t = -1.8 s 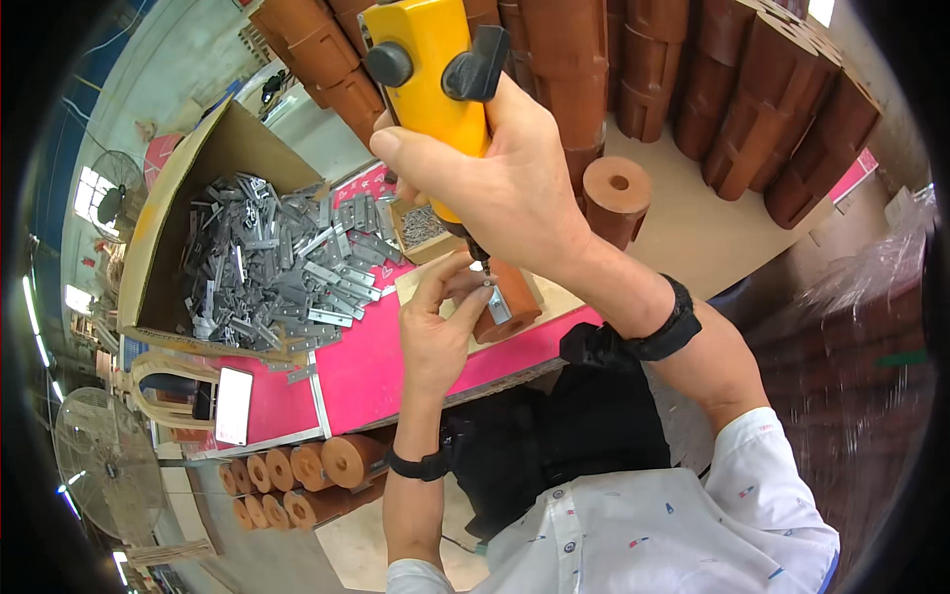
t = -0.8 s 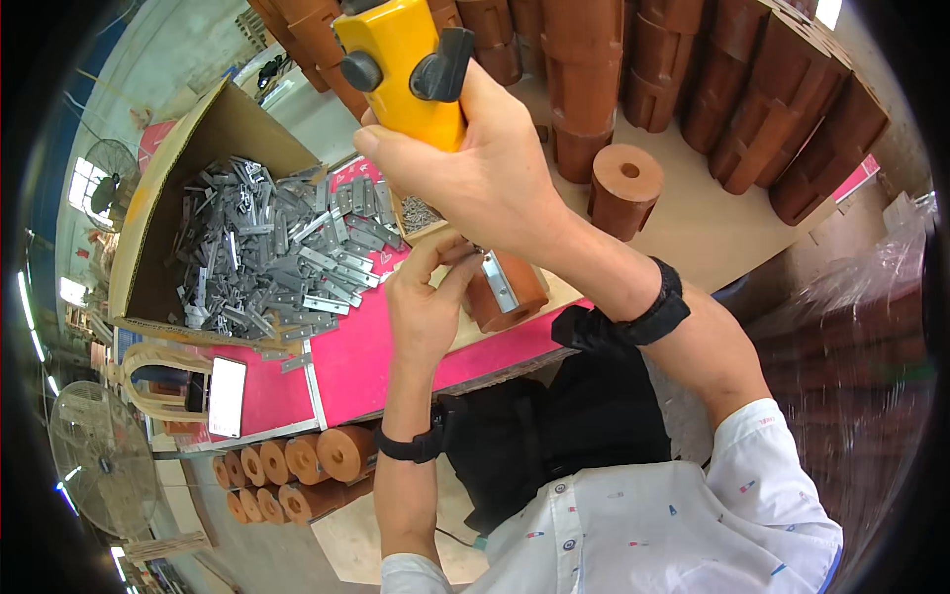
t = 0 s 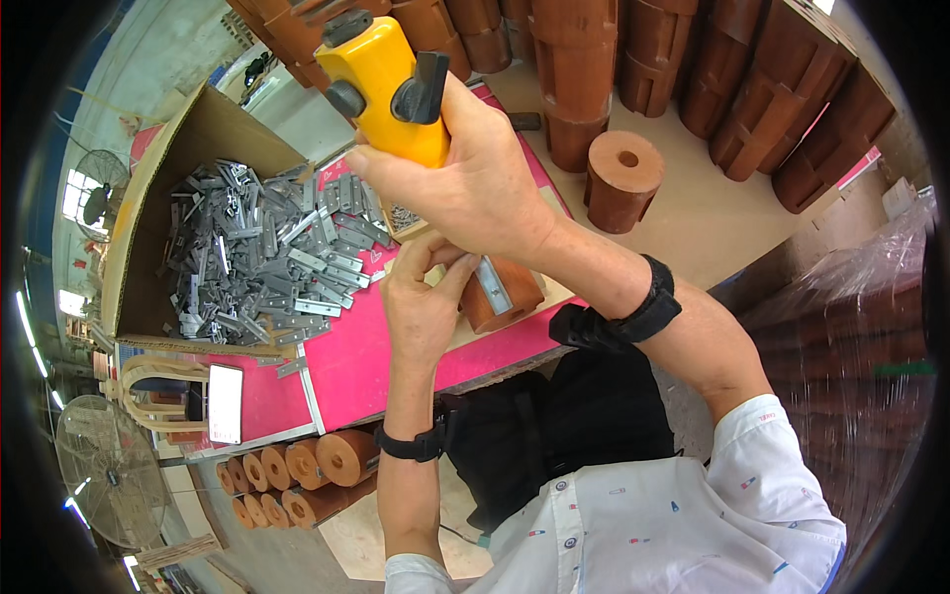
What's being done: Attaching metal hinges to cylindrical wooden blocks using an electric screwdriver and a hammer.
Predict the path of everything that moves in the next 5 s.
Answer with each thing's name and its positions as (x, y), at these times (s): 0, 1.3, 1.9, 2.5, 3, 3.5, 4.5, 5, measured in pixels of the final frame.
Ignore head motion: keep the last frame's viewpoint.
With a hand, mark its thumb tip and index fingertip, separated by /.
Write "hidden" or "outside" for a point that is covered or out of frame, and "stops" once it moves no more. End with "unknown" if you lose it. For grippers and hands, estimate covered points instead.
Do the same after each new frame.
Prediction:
yellow power screwdriver: (387, 98) (461, 87) (464, 46) (413, 62) (404, 65) (392, 80) (383, 113) (392, 114)
left hand: (474, 258)/(462, 234) (426, 310)/(421, 293) (435, 286)/(429, 266) (453, 286)/(441, 266) (475, 281)/(458, 251) (476, 277)/(462, 259) (464, 272)/(451, 255) (471, 270)/(449, 243)
right hand: (353, 174)/(385, 108) (391, 127)/(395, 93) (405, 98)/(408, 61) (374, 141)/(376, 69) (347, 158)/(352, 93) (339, 174)/(367, 90) (355, 195)/(377, 106) (366, 195)/(386, 100)

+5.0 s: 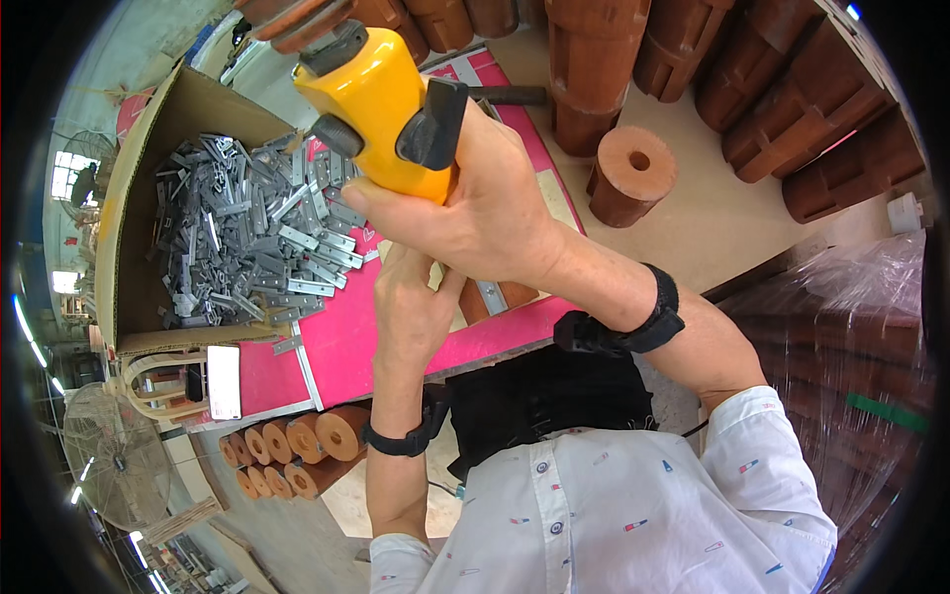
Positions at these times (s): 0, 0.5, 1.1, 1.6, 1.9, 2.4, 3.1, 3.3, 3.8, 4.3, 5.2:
yellow power screwdriver: (383, 119) (353, 133) (365, 124) (374, 125) (382, 130) (387, 140) (443, 61) (461, 57) (530, 70) (538, 74) (515, 85)
brown cylindrical wooden block: (496, 298) (496, 298) (487, 289) (483, 280) (487, 279) (521, 295) (489, 265) stops
left hand: (467, 259)/(445, 231) (468, 262)/(444, 238) (502, 293)/(463, 235) (535, 284)/(490, 224) (534, 264)/(506, 227) (527, 243)/(501, 207) (502, 278)/(445, 225) (463, 286)/(438, 252) (495, 239)/(487, 219) (272, 357)/(246, 352) (312, 353)/(270, 331)
right hand: (357, 211)/(375, 102) (338, 214)/(351, 123) (350, 215)/(356, 108) (347, 219)/(350, 117) (351, 220)/(353, 118) (351, 220)/(355, 116) (376, 144)/(372, 94) (395, 111)/(385, 84) (481, 82)/(467, 22) (493, 90)/(480, 24) (453, 133)/(450, 105)

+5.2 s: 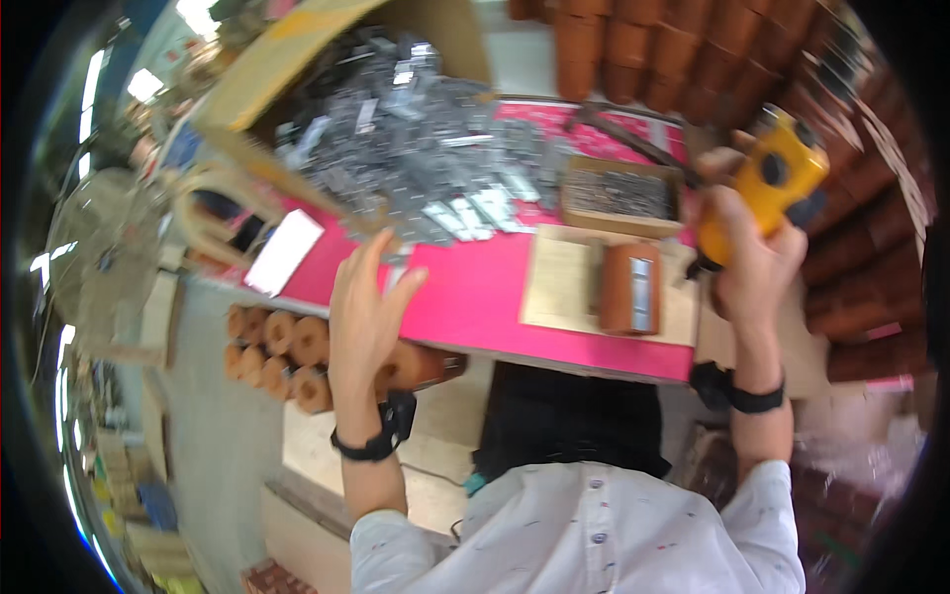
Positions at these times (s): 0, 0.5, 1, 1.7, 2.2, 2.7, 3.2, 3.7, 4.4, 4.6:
yellow power screwdriver: (762, 189) (723, 164) (707, 153) (720, 171) (718, 173) (733, 197) (756, 215) (849, 222) (787, 200) (783, 198)
left hand: (424, 280)/(387, 237) (627, 347)/(608, 236) (633, 341)/(623, 240) (638, 337)/(628, 240) (638, 337)/(629, 241) (631, 338)/(628, 241) (635, 344)/(630, 247) (629, 351)/(626, 251) (631, 300)/(629, 267) (629, 286)/(624, 277)
right hand: (713, 190)/(714, 170) (668, 178)/(684, 145) (650, 175)/(666, 145) (666, 189)/(682, 156) (663, 191)/(679, 156) (671, 210)/(688, 171) (677, 226)/(723, 158) (831, 211)/(833, 163) (728, 214)/(754, 135) (724, 206)/(751, 138)

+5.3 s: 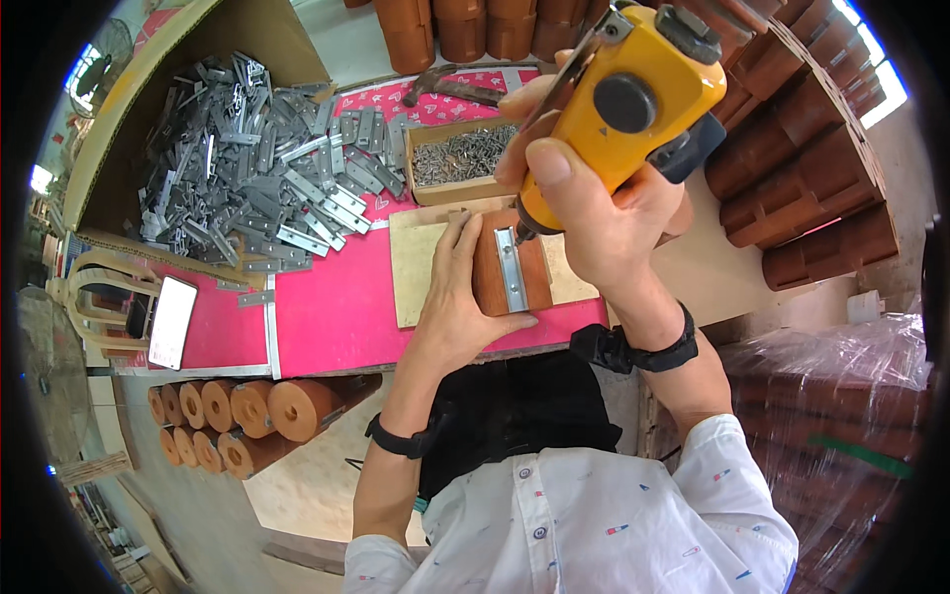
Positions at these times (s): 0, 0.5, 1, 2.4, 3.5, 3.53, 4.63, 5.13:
yellow power screwdriver: (619, 116) (593, 121) (602, 91) (587, 91) (575, 101) (578, 101) (582, 130) (635, 128)
brown cylindrical wooden block: (511, 264) (514, 262) (516, 257) hidden (516, 265) (517, 264) (518, 284) (512, 270)
right hand: (533, 155)/(555, 62) (511, 157)/(539, 65) (522, 125)/(535, 58) (499, 132)/(516, 86) (489, 155)/(495, 101) (488, 155)/(494, 101) (492, 172)/(505, 114) (558, 163)/(574, 104)

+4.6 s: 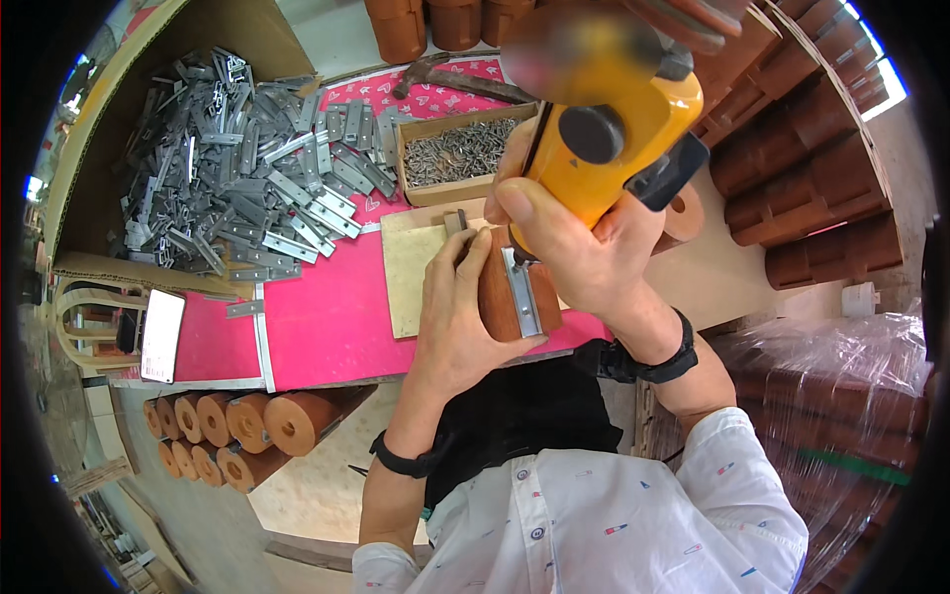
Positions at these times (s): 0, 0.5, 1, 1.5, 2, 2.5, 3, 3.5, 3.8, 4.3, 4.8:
yellow power screwdriver: (601, 141) (660, 141) (697, 202) (689, 214) (662, 204) (666, 203) (665, 218) (667, 211) (660, 213) (656, 221) (652, 222)
brown cylindrical wooden block: (518, 291) (502, 269) (481, 270) (461, 274) (497, 263) (491, 255) (501, 249) stops
silver metal hinge plate: hidden hidden hidden hidden hidden hidden hidden hidden hidden (309, 212) (420, 260)
left hand: (534, 336)/(484, 234) (527, 331)/(465, 224) (517, 265)/(476, 205) (445, 229)/(439, 218) (523, 317)/(540, 213) (496, 327)/(453, 213) (513, 314)/(480, 202) (387, 230)/(357, 192) (365, 209)/(338, 191) (335, 223)/(323, 212) (432, 259)/(410, 212)
right hand: (497, 187)/(512, 119) (575, 181)/(594, 111) (651, 242)/(694, 163) (651, 261)/(694, 180) (613, 252)/(651, 177) (614, 241)/(642, 179) (607, 237)/(630, 197) (614, 233)/(630, 198) (617, 236)/(627, 200) (617, 243)/(634, 193) (602, 244)/(613, 209)

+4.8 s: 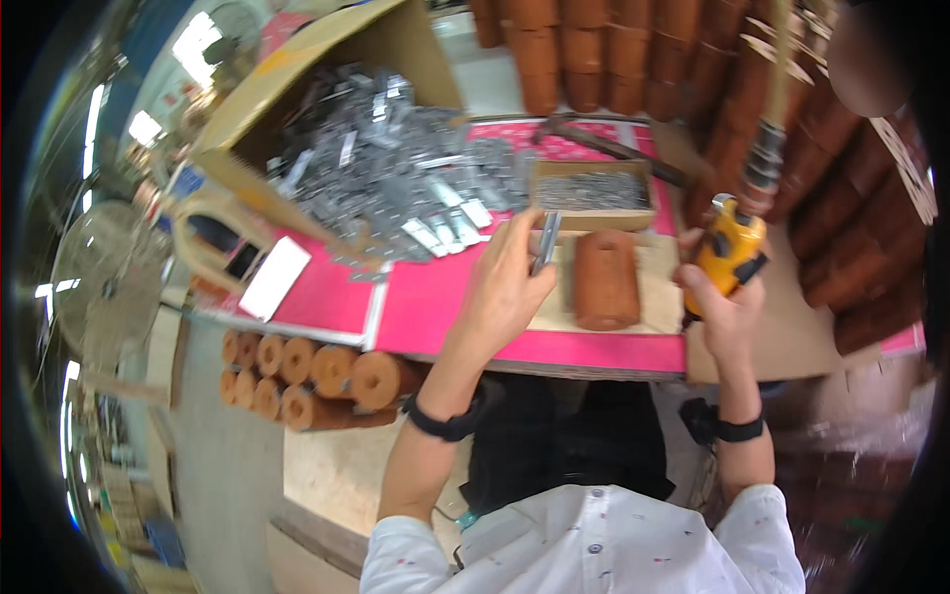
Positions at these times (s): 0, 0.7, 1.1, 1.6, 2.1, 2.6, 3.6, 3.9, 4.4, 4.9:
yellow power screwdriver: (727, 252) (720, 255) (721, 252) (719, 249) (716, 246) (718, 250) (732, 240) (737, 241) (735, 247) (736, 233)
silver metal hinge plate: (546, 244) (618, 296) (620, 300) (618, 277) stops
left hand: (550, 263)/(540, 222) (608, 346)/(607, 290) (610, 345)/(604, 285) (612, 332)/(604, 233) (609, 332)/(606, 230) (515, 223)/(511, 194) (598, 212)/(592, 204) (590, 207)/(587, 200) (590, 209)/(583, 204) (579, 186)/(574, 184)
right hand: (686, 267)/(698, 241) (675, 275)/(689, 241) (675, 271)/(692, 237) (673, 270)/(690, 238) (671, 268)/(684, 237) (676, 268)/(691, 238) (686, 262)/(701, 230) (692, 266)/(711, 223) (692, 270)/(710, 228) (692, 260)/(711, 216)

